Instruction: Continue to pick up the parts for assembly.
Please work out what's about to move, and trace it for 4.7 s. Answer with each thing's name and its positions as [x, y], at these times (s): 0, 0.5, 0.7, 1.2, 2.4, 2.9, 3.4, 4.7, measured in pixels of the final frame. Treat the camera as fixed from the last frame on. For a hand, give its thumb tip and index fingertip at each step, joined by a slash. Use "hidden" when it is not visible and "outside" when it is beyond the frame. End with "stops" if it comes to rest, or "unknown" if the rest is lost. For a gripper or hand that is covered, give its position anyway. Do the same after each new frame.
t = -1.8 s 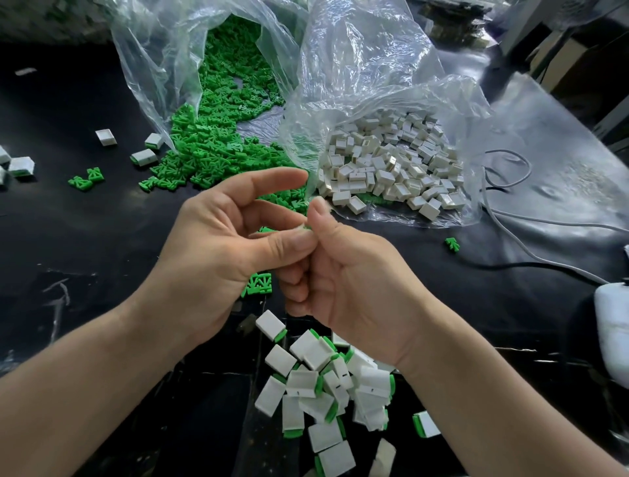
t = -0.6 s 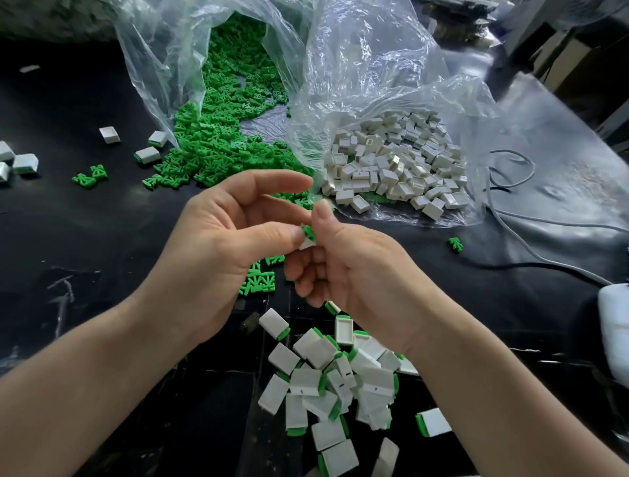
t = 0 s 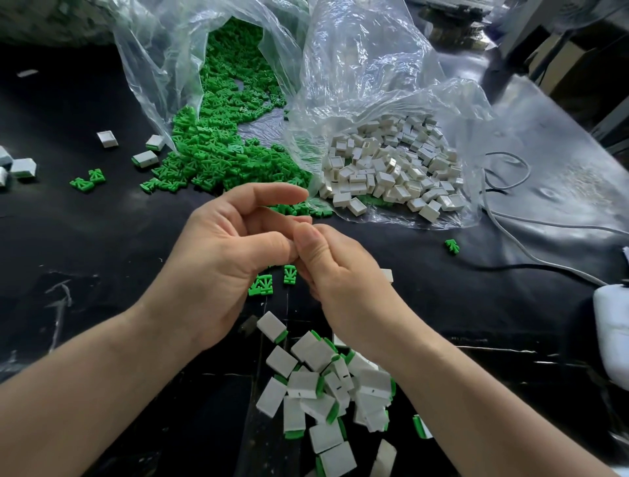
white plastic shell: [301, 247] [300, 248] [300, 249] [346, 369] stops
green plastic insert: [306, 236] [308, 236] [308, 236] [363, 362] stops
white plastic shell: [429, 213] [429, 213] [429, 213] [433, 208] [277, 225] [287, 232] [291, 232] [299, 264]
green plastic insert: [290, 274] [290, 274] [290, 274] hidden [311, 265] [321, 218] [311, 229] hidden
left hand: [298, 253]/[311, 199] [296, 260]/[312, 202] [305, 249]/[304, 195] [318, 245]/[321, 235] [277, 237]/[281, 203] [301, 236]/[315, 214] [307, 240]/[312, 211] [319, 280]/[325, 207]
right hand: [290, 219]/[267, 238] [290, 217]/[263, 248] [322, 193]/[295, 266] [420, 206]/[427, 190] [292, 271]/[305, 257] [316, 221]/[315, 207] [304, 231]/[303, 218] [301, 260]/[324, 278]

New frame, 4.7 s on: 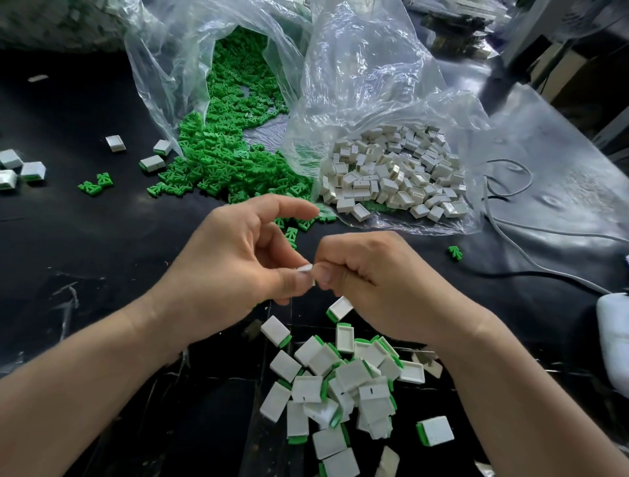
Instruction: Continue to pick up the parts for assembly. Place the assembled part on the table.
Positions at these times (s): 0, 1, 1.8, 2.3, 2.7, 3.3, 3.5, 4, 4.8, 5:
white plastic shell: [305, 269] [303, 237] [308, 234] [306, 251] [302, 261] hidden hidden hidden [313, 255] [349, 338]
left hand: [324, 285]/[330, 213] [316, 249]/[325, 208] [320, 246]/[320, 195] [306, 244]/[318, 206] [301, 254]/[321, 209] [296, 264]/[328, 215] [295, 266]/[327, 215] [295, 267]/[330, 218] [325, 259]/[315, 217] [372, 335]/[371, 286]
right hand: [306, 265]/[328, 283] [329, 204]/[287, 259] [325, 198]/[252, 246] [316, 214]/[290, 269] [310, 223]/[288, 279] [294, 216]/[257, 248] [299, 219]/[267, 258] [296, 222]/[274, 270] [327, 199]/[324, 259] [346, 215]/[343, 205]

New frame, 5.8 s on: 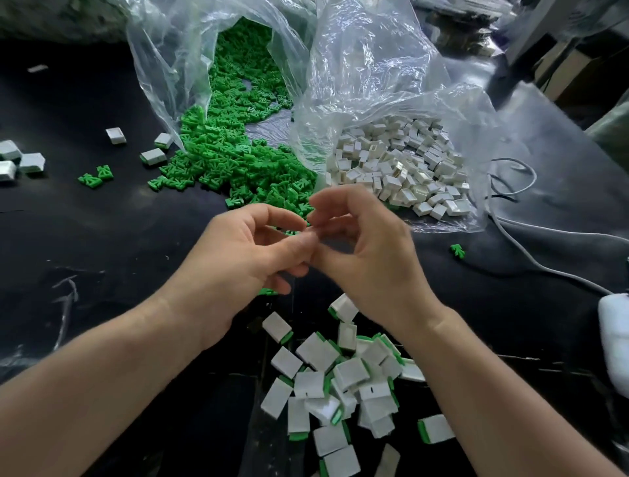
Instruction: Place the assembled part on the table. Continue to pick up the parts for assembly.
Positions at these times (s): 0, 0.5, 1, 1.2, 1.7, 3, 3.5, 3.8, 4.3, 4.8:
white plastic shell: [310, 231] [272, 204] [288, 214] [298, 226] [308, 234] [312, 237] [312, 240] [309, 262] [320, 234] [318, 233]
green plastic insert: hidden hidden [323, 237] [343, 221] [338, 217] [321, 229] [321, 236] [317, 260] [330, 230] [330, 229]
left hand: [321, 238]/[312, 225] [275, 212]/[279, 196] [298, 218]/[290, 212] [307, 232]/[298, 225] [313, 240]/[315, 232] [321, 247]/[318, 237] [323, 243]/[323, 234] [322, 267]/[333, 214] [326, 241]/[329, 196] [346, 254]/[329, 192]
right hand: [298, 244]/[309, 201] [290, 271]/[261, 239] [329, 242]/[304, 220] [333, 227]/[332, 217] [328, 223]/[326, 199] [320, 229]/[328, 224] [317, 236]/[325, 263] [314, 259]/[327, 276] [338, 197]/[286, 258] [329, 204]/[294, 251]

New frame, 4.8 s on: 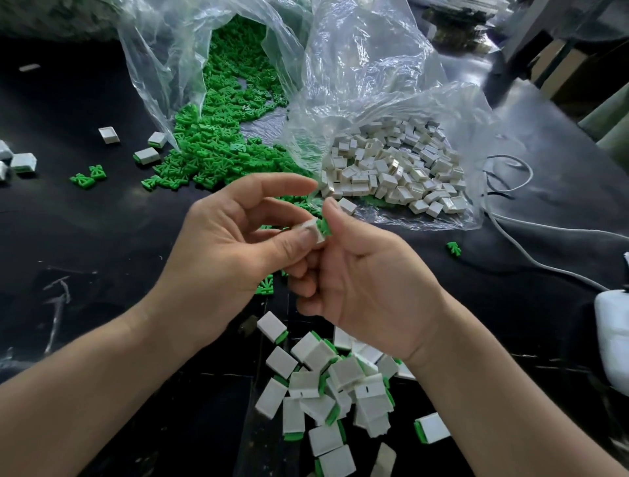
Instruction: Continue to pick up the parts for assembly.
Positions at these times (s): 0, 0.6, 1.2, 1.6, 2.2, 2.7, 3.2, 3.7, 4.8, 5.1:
white plastic shell: [312, 231] [307, 248] hidden hidden [302, 253] [409, 346] stops
green plastic insert: [323, 227] [308, 240] hidden hidden [312, 239] [397, 333] stops
white plastic shell: [346, 206] [346, 206] [346, 206] [346, 206] [346, 206] [345, 205] [280, 250] [286, 222] [299, 233] [298, 239]
green plastic insert: [290, 271] [290, 271] [290, 271] [290, 271] [290, 271] [290, 271] [290, 271] [296, 270] [312, 231] [310, 236]
left hand: [339, 252]/[323, 190] [305, 241]/[324, 194] [296, 254]/[319, 210] [294, 259]/[321, 214] [298, 241]/[317, 204] [348, 264]/[342, 256] [296, 224]/[298, 221] [287, 214]/[287, 207] [312, 248]/[310, 233] [313, 250]/[308, 228]
right hand: [322, 202]/[288, 250] [307, 216]/[296, 260] [291, 217]/[281, 250] [290, 219]/[287, 250] [322, 199]/[285, 282] [342, 224]/[332, 202] [287, 247]/[279, 249] [293, 270]/[294, 262] [309, 226]/[309, 222] [307, 231]/[316, 257]

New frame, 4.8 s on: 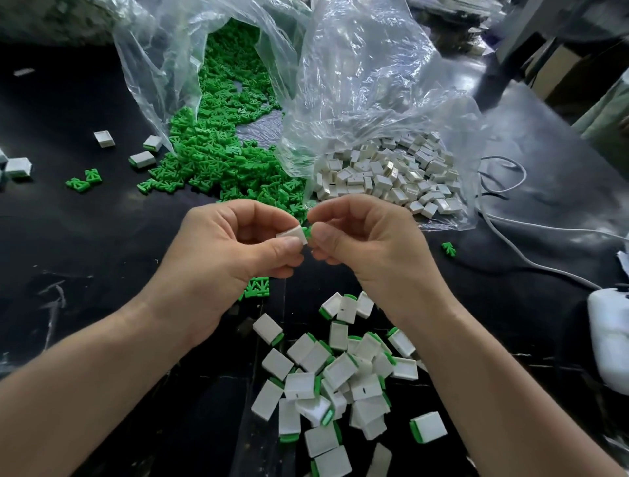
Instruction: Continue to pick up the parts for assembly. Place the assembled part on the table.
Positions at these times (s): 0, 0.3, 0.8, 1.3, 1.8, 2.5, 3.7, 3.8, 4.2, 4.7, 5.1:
white plastic shell: [293, 236] [293, 241] [291, 263] [289, 254] [295, 236] [291, 233] hidden hidden hidden [295, 239] [296, 252]
green plastic insert: [307, 233] [305, 238] [302, 262] [308, 249] [316, 234] [307, 231] [305, 244] [305, 243] [306, 246] [308, 239] [303, 241]
left hand: [306, 251]/[304, 236] [307, 252]/[303, 230] [307, 276]/[317, 233] [307, 269]/[319, 214] [309, 251]/[319, 207] [306, 253]/[319, 208] [312, 262]/[335, 185] [311, 263]/[333, 187] [312, 265]/[329, 181] [318, 260]/[319, 164] [296, 248]/[318, 188]
right hand: [304, 229]/[304, 225] [302, 234]/[311, 259] [302, 258]/[310, 272] [301, 250]/[306, 267] [324, 206]/[282, 274] [315, 197]/[239, 262] [299, 210]/[245, 228] [302, 207]/[251, 228] [295, 208]/[242, 212] [308, 201]/[238, 218] [304, 216]/[289, 261]

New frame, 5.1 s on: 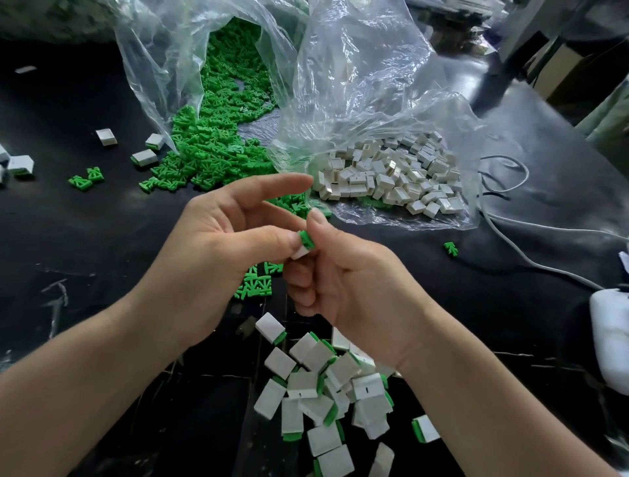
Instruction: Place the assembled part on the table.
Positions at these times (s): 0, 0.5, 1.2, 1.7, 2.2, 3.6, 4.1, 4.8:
white plastic shell: [300, 251] [294, 260] [297, 251] [299, 242] [352, 429] stops
green plastic insert: [307, 240] hidden hidden [307, 228] [363, 427] stops
white plastic shell: [431, 209] [431, 209] [431, 209] [431, 209] [431, 208] [264, 210] [276, 221] [291, 235]
green plastic insert: hidden hidden hidden hidden hidden hidden [319, 263] [330, 220]
left hand: [299, 247]/[322, 187] [294, 260]/[322, 206] [294, 263]/[329, 206] [304, 239]/[307, 193] [352, 281]/[347, 256] [265, 206]/[271, 195] [281, 226]/[282, 208] [303, 254]/[306, 231]
right hand: [307, 215]/[293, 259] [287, 225]/[256, 240] [286, 222]/[251, 246] [322, 195]/[298, 270] [404, 200]/[419, 184] [287, 265]/[263, 228] [300, 266]/[298, 258] [316, 229]/[311, 208]

